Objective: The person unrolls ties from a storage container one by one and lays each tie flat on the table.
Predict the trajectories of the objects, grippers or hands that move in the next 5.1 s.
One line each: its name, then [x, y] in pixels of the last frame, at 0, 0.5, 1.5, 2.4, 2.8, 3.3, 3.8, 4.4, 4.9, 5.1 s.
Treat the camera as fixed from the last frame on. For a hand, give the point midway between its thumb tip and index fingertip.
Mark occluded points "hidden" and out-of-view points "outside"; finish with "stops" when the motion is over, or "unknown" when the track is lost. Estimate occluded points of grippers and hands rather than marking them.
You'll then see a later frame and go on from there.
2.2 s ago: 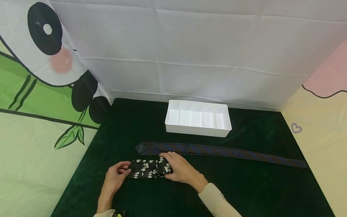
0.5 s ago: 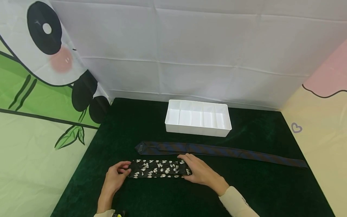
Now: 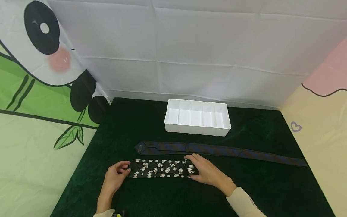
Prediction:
black floral tie: [163, 169] [166, 169] [172, 169] [178, 169] [181, 170] [185, 170] [188, 170] [192, 170] [195, 171] [197, 171]
right hand: [182, 166] [188, 167] [199, 170] [211, 171] [216, 171] [223, 172] [230, 174] [239, 174] [245, 175] [248, 175]

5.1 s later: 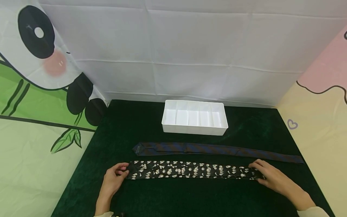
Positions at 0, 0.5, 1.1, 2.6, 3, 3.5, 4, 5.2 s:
black floral tie: [196, 171] [199, 171] [202, 171] [210, 172] [213, 172] [216, 172] [218, 172] hidden
right hand: [247, 173] [253, 173] [261, 174] [282, 177] [285, 174] [292, 175] [296, 175] unknown

